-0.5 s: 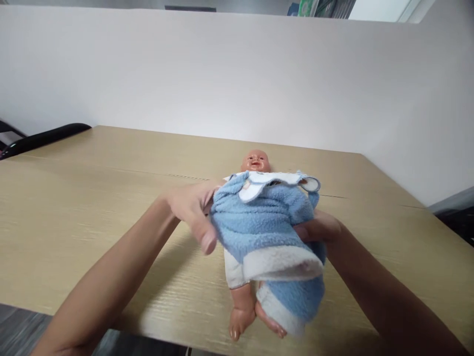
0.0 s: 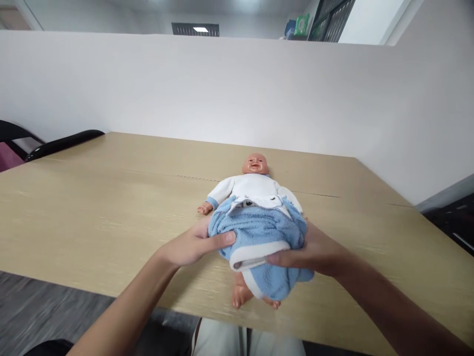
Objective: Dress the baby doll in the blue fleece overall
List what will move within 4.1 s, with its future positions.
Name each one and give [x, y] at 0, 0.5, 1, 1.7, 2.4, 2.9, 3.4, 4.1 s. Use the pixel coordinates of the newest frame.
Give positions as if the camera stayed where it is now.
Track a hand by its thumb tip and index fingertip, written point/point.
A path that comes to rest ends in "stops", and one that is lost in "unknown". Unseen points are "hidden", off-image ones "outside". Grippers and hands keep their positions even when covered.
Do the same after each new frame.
blue fleece overall: [258, 240] [257, 265] [254, 243] [261, 278] [258, 283] [255, 264] [256, 246] [268, 249]
left hand: [237, 238]/[244, 240] [251, 265]/[246, 254] [246, 234]/[245, 231] [237, 272]/[240, 266] [239, 271]/[241, 260] [232, 252]/[231, 240] [231, 238]/[231, 232] [280, 239]/[280, 230]
right hand: [266, 265]/[254, 227] [261, 257]/[268, 253] [257, 236]/[257, 230] [263, 268]/[273, 265] [258, 267]/[258, 253] [260, 264]/[256, 253] [265, 241]/[271, 235] [281, 224]/[280, 224]

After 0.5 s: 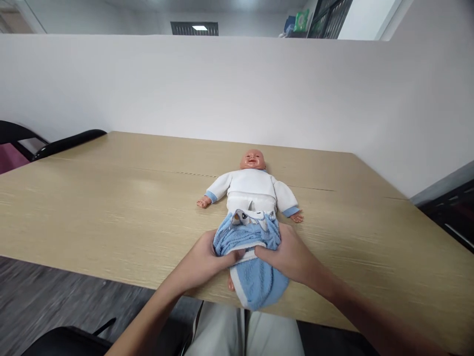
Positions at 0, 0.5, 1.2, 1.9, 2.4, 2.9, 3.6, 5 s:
blue fleece overall: [252, 252] [250, 233] [255, 264] [253, 269] [250, 252] [251, 235] [262, 238] [264, 235]
left hand: [245, 251]/[241, 243] [242, 225]/[242, 222] [233, 259]/[236, 254] [236, 259]/[237, 250] [228, 241]/[228, 230] [228, 228]/[227, 223] [273, 228]/[274, 220] [268, 233]/[274, 233]
right hand: [255, 245]/[262, 241] [252, 227]/[253, 222] [257, 255]/[266, 252] [253, 255]/[253, 243] [254, 251]/[251, 242] [259, 230]/[266, 225] [275, 215]/[275, 216] [279, 226]/[270, 227]

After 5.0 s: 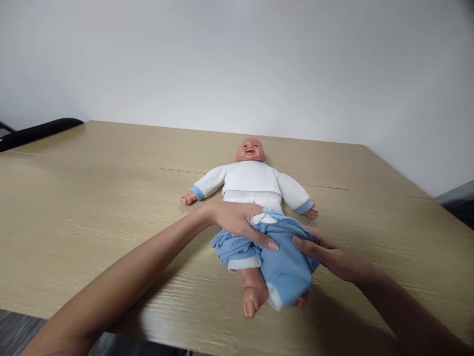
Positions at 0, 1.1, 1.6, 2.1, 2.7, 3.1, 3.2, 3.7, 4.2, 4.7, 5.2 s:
blue fleece overall: [270, 254] [277, 259] [274, 248] [272, 243] [273, 248] [274, 274] [273, 278] [275, 293] [276, 284] [278, 268] [276, 257]
left hand: [277, 256]/[283, 252] [247, 297]/[274, 277] [273, 289]/[309, 261] [253, 272]/[291, 254] [279, 249]/[288, 247] [272, 278]/[276, 251] [269, 284]/[276, 251] [267, 298]/[277, 252] [275, 292]/[285, 250] [277, 285]/[285, 243] [273, 273]/[281, 245]
right hand: [290, 242]/[276, 240] [323, 290]/[298, 283] [305, 267]/[283, 238] [299, 257]/[276, 225] [289, 245]/[280, 227] [284, 297]/[287, 282] [287, 304]/[293, 300] [295, 324]/[295, 308] [301, 303]/[289, 284] [304, 286]/[308, 267] [301, 271]/[306, 253]

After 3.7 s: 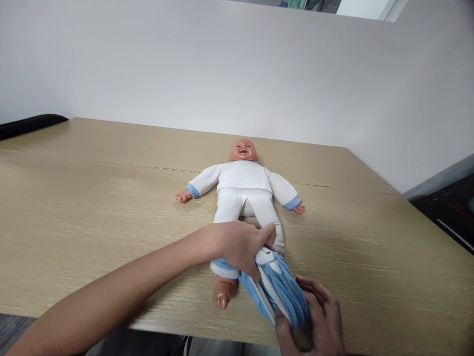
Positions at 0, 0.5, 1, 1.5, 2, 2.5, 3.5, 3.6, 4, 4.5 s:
blue fleece overall: [267, 282] [267, 273] [269, 259] [267, 248] [256, 248] [251, 229] [243, 224] [243, 225] [244, 228] [242, 230]
left hand: [260, 284]/[269, 244] [266, 277]/[275, 240] [268, 271]/[275, 234] [265, 260]/[271, 235] [237, 262]/[242, 231] [228, 208]/[222, 207] [223, 175]/[223, 186] [224, 177]/[225, 187] [224, 183]/[223, 192] [220, 189]/[218, 196]
right hand: [284, 306]/[285, 292] [289, 287]/[279, 272] [292, 272]/[296, 256] [290, 259]/[294, 243] [290, 257]/[284, 245] [274, 200]/[269, 203] [267, 189]/[267, 195] [268, 188]/[264, 193] [275, 190]/[264, 189] [270, 197]/[264, 197]

